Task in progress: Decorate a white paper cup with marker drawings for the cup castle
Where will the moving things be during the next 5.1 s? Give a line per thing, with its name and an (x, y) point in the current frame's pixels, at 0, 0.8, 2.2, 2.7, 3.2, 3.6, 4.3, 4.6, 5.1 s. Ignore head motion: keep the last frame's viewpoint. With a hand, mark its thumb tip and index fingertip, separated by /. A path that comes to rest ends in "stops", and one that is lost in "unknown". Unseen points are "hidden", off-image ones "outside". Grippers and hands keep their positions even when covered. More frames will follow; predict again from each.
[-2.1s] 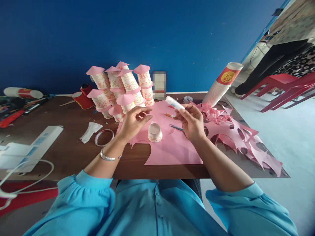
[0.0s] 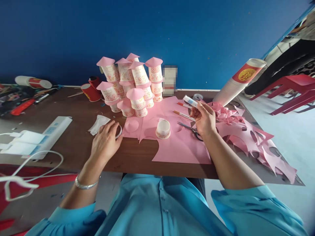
small white and blue glue tube: (191, 102) (210, 95) (200, 98) (189, 103) (178, 109) (176, 111) (181, 111) (181, 111) (179, 111)
left hand: (122, 133)/(121, 124) (132, 135)/(135, 132) (165, 139)/(167, 122) (164, 118)/(165, 117) (172, 118)/(168, 115) (170, 117)/(168, 114) (161, 117)/(165, 112) (159, 119)/(165, 115) (162, 139)/(168, 121)
right hand: (199, 102)/(196, 105) (212, 97)/(205, 100) (202, 100)/(199, 103) (191, 106)/(188, 110) (182, 110)/(181, 114) (179, 113)/(177, 114) (184, 114)/(182, 112) (184, 117)/(181, 113) (184, 117)/(178, 112)

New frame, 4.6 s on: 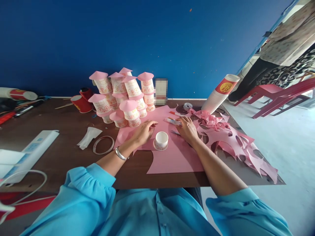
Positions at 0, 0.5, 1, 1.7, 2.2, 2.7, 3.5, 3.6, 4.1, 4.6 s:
pink paper cone roof: (125, 136) (125, 136) (125, 136) (125, 136) (127, 141) (140, 146) (159, 133) stops
left hand: (152, 129)/(158, 125) (156, 149)/(161, 131) (162, 146)/(160, 131) (128, 143)/(126, 129) (124, 145)/(127, 135) (140, 151)/(144, 137) (155, 133)/(148, 136) stops
right hand: (177, 125)/(174, 122) (177, 126)/(170, 121) (174, 127)/(169, 123) (171, 128)/(167, 125) (173, 125)/(170, 123) (144, 152)/(149, 153) (167, 136)/(170, 143) (167, 136)/(170, 142) (167, 133)/(169, 139) (166, 134)/(168, 140)

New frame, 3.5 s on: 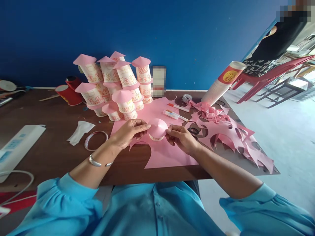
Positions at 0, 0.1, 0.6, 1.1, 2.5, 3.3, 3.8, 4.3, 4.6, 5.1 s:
left hand: (153, 126)/(145, 130) (153, 127)/(145, 130) (154, 126)/(147, 130) (153, 126)/(146, 131) (160, 137)/(155, 127) (156, 140)/(155, 127) (155, 143)/(152, 127) (149, 124)/(144, 130) (154, 127)/(145, 134) (153, 127)/(143, 134)
right hand: (166, 130)/(168, 137) (166, 130)/(168, 136) (165, 127)/(167, 133) (164, 127)/(167, 134) (167, 127)/(167, 122) (150, 136)/(149, 115) (154, 135)/(156, 112) (153, 138)/(155, 116) stops

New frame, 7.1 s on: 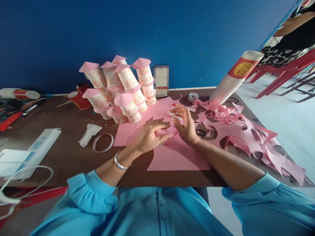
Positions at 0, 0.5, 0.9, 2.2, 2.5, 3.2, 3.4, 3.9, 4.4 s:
pink paper cone roof: (165, 132) (158, 133) (159, 133) (159, 135) (158, 132) (157, 129) stops
left hand: (171, 134)/(170, 126) (157, 145)/(153, 119) (161, 144)/(158, 127) (161, 144)/(158, 123) (161, 143)/(155, 120) (161, 140)/(154, 120) (161, 141)/(155, 120) (158, 143)/(158, 122) (160, 142)/(159, 127)
right hand: (172, 117)/(174, 105) (155, 140)/(155, 118) (154, 139)/(155, 117) (153, 137)/(150, 120) (158, 130)/(159, 111) (154, 133)/(158, 113) (159, 128)/(162, 110) (157, 130)/(160, 112) (156, 133)/(159, 113)

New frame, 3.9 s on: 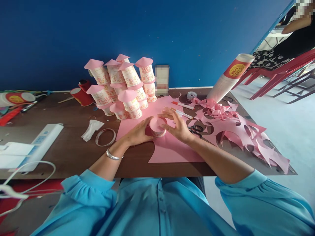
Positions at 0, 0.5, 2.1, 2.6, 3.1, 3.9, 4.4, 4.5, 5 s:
white paper cup with marker drawings: (158, 130) (158, 132) hidden (114, 103) stops
pink paper cone roof: (158, 123) (158, 124) hidden (110, 95) stops
right hand: (159, 125)/(161, 108) (157, 127)/(160, 109) (165, 120)/(166, 110) (164, 122)/(164, 114) (164, 123)/(161, 116) (164, 123)/(161, 117) (163, 123)/(161, 118) (163, 123)/(160, 119) (163, 123)/(160, 122)

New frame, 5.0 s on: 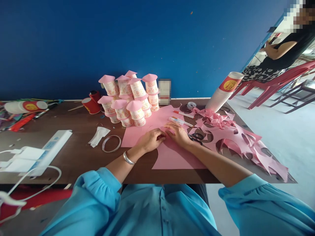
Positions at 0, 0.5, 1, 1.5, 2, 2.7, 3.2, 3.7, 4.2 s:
left hand: (163, 138)/(165, 138) (162, 137)/(164, 139) (156, 121)/(156, 123) (133, 87)/(134, 82) (135, 83)/(136, 85) (133, 85)/(134, 85) (145, 118)/(149, 117) (153, 130)/(156, 130) (154, 135)/(155, 136)
right hand: (166, 131)/(163, 129) (160, 112)/(159, 109) (156, 112)/(153, 111) (150, 112)/(146, 106) (148, 115)/(143, 107) (151, 111)/(148, 104) (155, 108)/(154, 100) (155, 108)/(153, 100) (164, 121)/(160, 119)

